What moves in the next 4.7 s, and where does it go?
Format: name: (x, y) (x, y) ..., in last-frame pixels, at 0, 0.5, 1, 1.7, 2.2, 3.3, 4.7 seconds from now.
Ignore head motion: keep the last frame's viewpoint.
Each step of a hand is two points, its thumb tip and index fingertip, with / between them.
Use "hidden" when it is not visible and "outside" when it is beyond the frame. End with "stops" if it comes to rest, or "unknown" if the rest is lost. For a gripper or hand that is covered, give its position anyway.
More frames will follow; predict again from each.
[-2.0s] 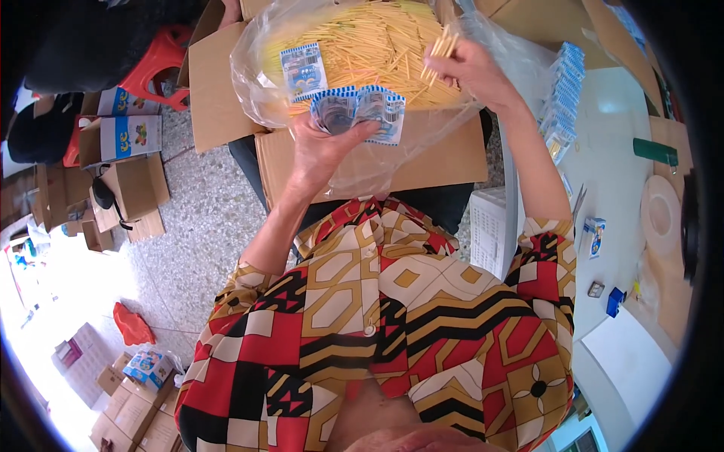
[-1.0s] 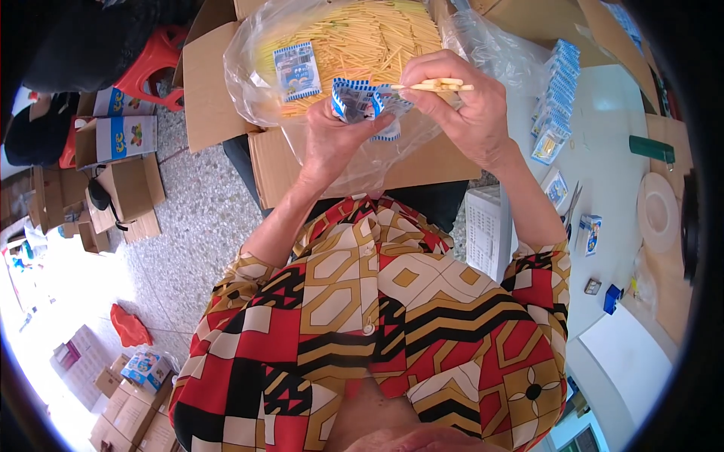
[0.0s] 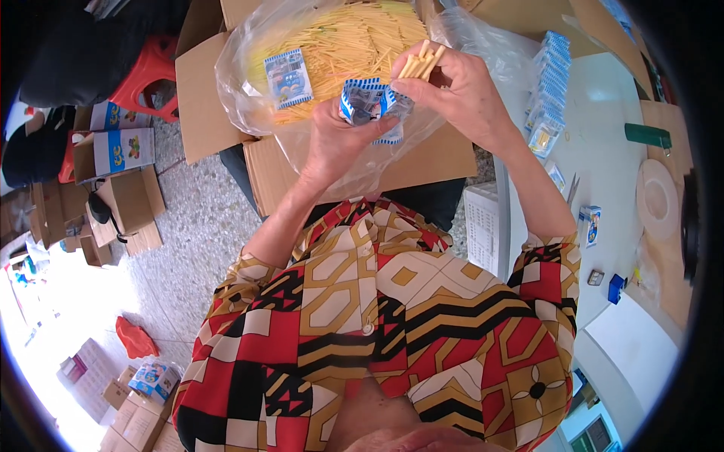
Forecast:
stack of blue-and-white plastic pouches: (363, 102) (355, 85) (356, 84) (343, 83) (371, 90) (379, 92) (366, 122)
blue-and-white plastic pouch: (395, 113) (392, 95) (393, 93) (390, 91) (420, 104) hidden (537, 144)
bunch of yellow sticks: (419, 66) (407, 52) (406, 58) (398, 98) (426, 114) hidden (537, 147)
left hand: (391, 120)/(384, 112) (390, 103)/(384, 92) (388, 102)/(381, 92) (387, 99)/(381, 78) (408, 111)/(404, 91) (406, 103)/(404, 93) (399, 130)/(387, 122)
right hand: (401, 87)/(401, 79) (401, 50)/(387, 57) (410, 33)/(374, 36) (415, 66)/(397, 50) (444, 93)/(434, 83) (521, 114)/(522, 96) (424, 115)/(426, 90)

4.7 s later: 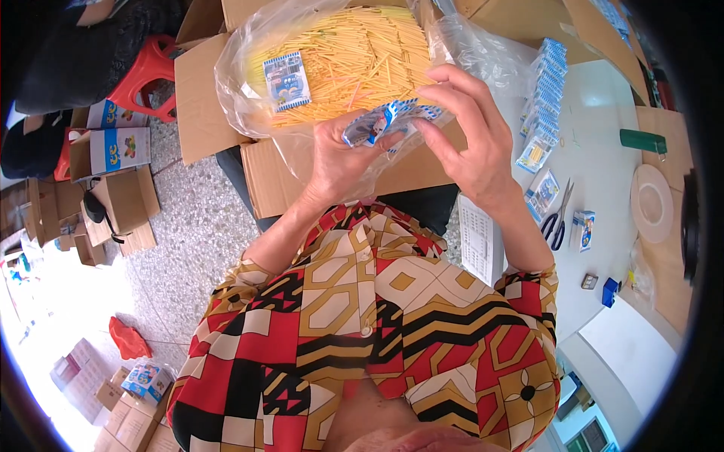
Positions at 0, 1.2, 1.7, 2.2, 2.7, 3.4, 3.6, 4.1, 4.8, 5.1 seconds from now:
stack of blue-and-white plastic pouches: (364, 128) (372, 148) (387, 172) (376, 173) (288, 126) (291, 127) (296, 126) (356, 157) (359, 156) (353, 148)
blue-and-white plastic pouch: (412, 115) (405, 143) (414, 163) (400, 162) (320, 123) (323, 122) (328, 127) (384, 162) (390, 162) (389, 155)
left hand: (396, 136)/(385, 128) (393, 154)/(388, 147) (407, 185)/(399, 175) (395, 180)/(392, 167) (330, 137)/(317, 114) (331, 134)/(319, 112) (332, 137)/(323, 115) (363, 177)/(368, 154) (373, 179)/(375, 141) (374, 175)/(377, 144)
right hand: (422, 123)/(426, 99) (406, 166)/(415, 146) (426, 173)/(433, 173) (409, 176)/(409, 170) (410, 105)/(415, 100) (401, 110)/(407, 101) (402, 110)/(404, 103) (412, 140)/(403, 124) (439, 97)/(436, 85) (427, 99)/(432, 91)

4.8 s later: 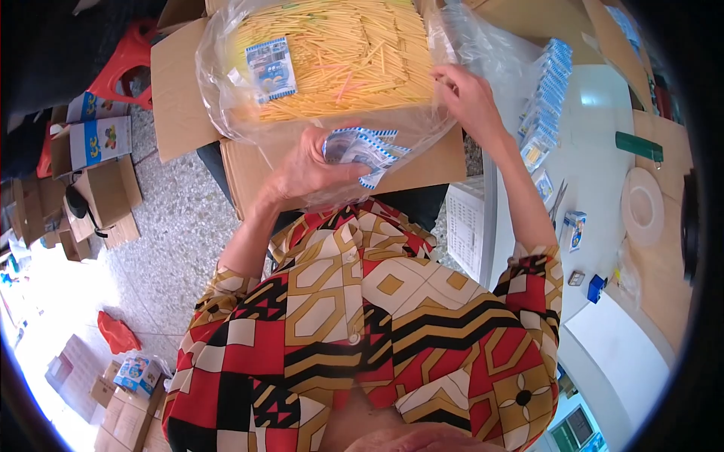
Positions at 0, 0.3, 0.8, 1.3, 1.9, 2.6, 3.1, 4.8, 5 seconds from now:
stack of blue-and-white plastic pouches: (348, 149) (342, 141) (334, 126) (330, 113) (342, 111) (345, 113) (352, 117) (369, 99) (382, 106)
blue-and-white plastic pouch: (381, 156) (381, 150) (372, 136) (367, 118) (379, 117) (379, 118) (388, 114) (532, 152) (532, 160)
bunch of yellow sticks: hidden hidden hidden (431, 69) (417, 84) (430, 81) (420, 85) (529, 155) (531, 161)
left hand: (363, 175)/(366, 133) (364, 172)/(368, 138) (359, 154)/(359, 130) (361, 132)/(358, 113) (368, 129)/(366, 115) (370, 131)/(368, 111) (371, 129)/(370, 112) (378, 110)/(382, 102) (388, 116)/(392, 108)
right hand: (436, 88)/(433, 76) (422, 89)/(427, 81) (422, 88)/(420, 78) (424, 77)/(425, 69) (409, 83)/(399, 72) (419, 80)/(414, 69) (403, 91)/(401, 78) (543, 149)/(547, 141) (549, 143)/(558, 134)

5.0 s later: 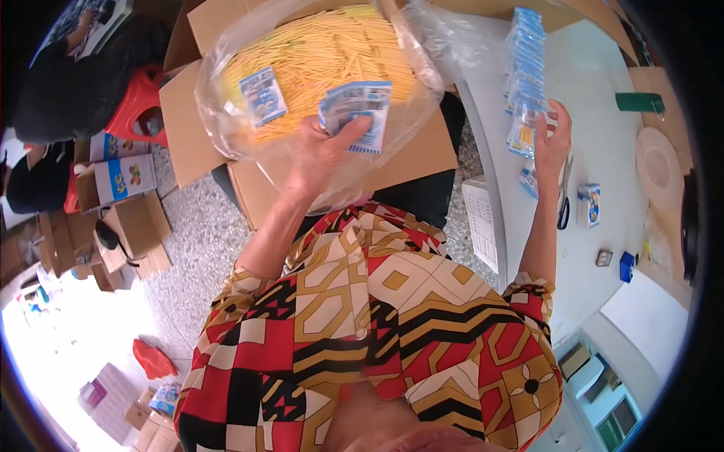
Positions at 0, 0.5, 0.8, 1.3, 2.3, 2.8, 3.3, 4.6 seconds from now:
stack of blue-and-white plastic pouches: (355, 113) (337, 124) (333, 124) (345, 132) (325, 134) (327, 138) (341, 153) (279, 145)
blue-and-white plastic pouch: hidden (372, 122) (365, 119) (375, 133) (363, 123) (363, 132) (376, 150) (306, 126)
left hand: (362, 120)/(366, 113) (366, 135)/(363, 123) (363, 139)/(356, 120) (371, 146)/(367, 128) (360, 144)/(354, 133) (357, 145)/(353, 137) (362, 160)/(361, 156) (309, 143)/(301, 129)
right hand: (540, 115)/(547, 103) (389, 134)/(382, 88) (381, 137)/(380, 115) (377, 127)/(385, 109) (383, 128)/(376, 109) (394, 137)/(384, 129) (399, 157)/(389, 146) (354, 17)/(345, 9)

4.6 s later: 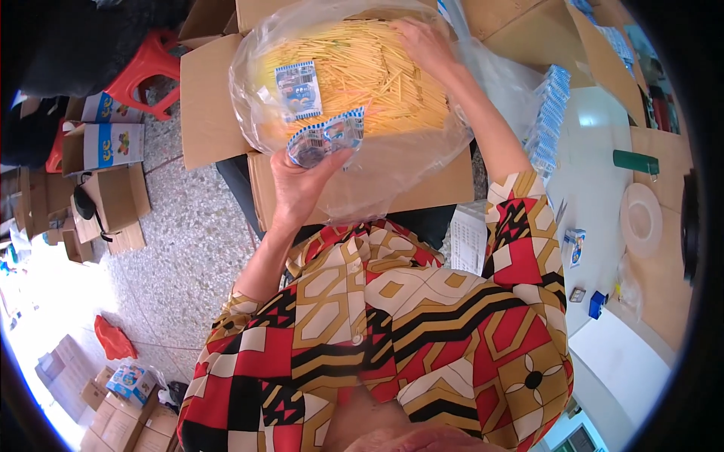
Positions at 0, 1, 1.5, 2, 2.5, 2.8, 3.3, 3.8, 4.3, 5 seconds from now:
stack of blue-and-white plastic pouches: (313, 145) (304, 145) (332, 135) (350, 134) (352, 138) (356, 151) (359, 155) (358, 138) (357, 137) (362, 141)
blue-and-white plastic pouch: (345, 132) (337, 128) (380, 128) (397, 134) (392, 135) (398, 141) (405, 141) (410, 137) (406, 139) (412, 149)
bunch of yellow sticks: hidden hidden (431, 114) (460, 115) (433, 118) (439, 113) (464, 120) (487, 116) (469, 133) (457, 128)
left hand: (345, 150)/(340, 134) (340, 151)/(333, 129) (366, 148)/(361, 124) (378, 149)/(376, 134) (379, 149)/(377, 136) (369, 152)/(366, 143) (362, 150)/(370, 136) (381, 151)/(378, 137) (384, 153)/(382, 140) (387, 154)/(387, 143)
right hand: (399, 35)/(393, 24) (388, 26)/(386, 21) (425, 118)/(425, 117) (436, 110)/(434, 98) (425, 119)/(422, 110) (418, 113)/(415, 107) (427, 105)/(425, 100) (452, 97)/(448, 87) (437, 126)/(435, 115) (420, 129)/(420, 120)

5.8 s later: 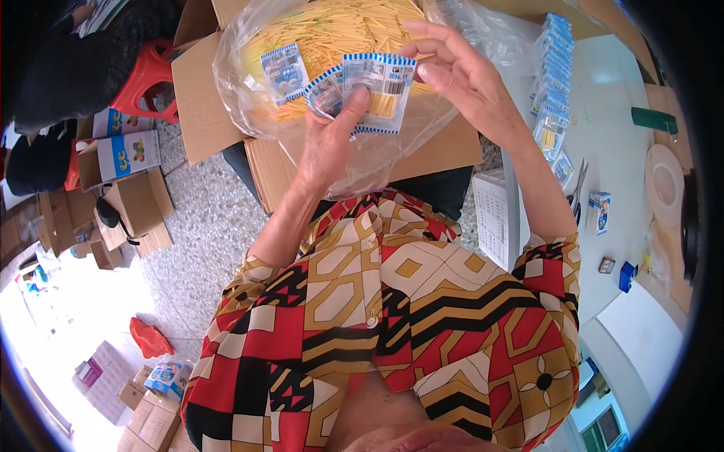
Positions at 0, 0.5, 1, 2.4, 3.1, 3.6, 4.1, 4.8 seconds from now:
stack of blue-and-white plastic pouches: (326, 93) (363, 107) (379, 114) (391, 119) (392, 125) (394, 131) (395, 127) (401, 152)
blue-and-white plastic pouch: (378, 93) (527, 118) (546, 142) stops
bunch of yellow sticks: (384, 105) (527, 124) (546, 147) stops
left hand: (367, 94)/(373, 82) (373, 105)/(386, 112) (390, 115)/(392, 112) (396, 134)/(386, 133) (399, 140)/(386, 139) (402, 142)/(389, 140) (402, 143)/(384, 144) (404, 158)/(393, 156)
right hand: (419, 76)/(398, 58) (536, 117)/(535, 103) (558, 140)/(563, 130) (417, 128)/(412, 98) (420, 121)/(425, 101) (416, 130)/(413, 117) (425, 126)/(424, 104) (421, 156)/(421, 148)

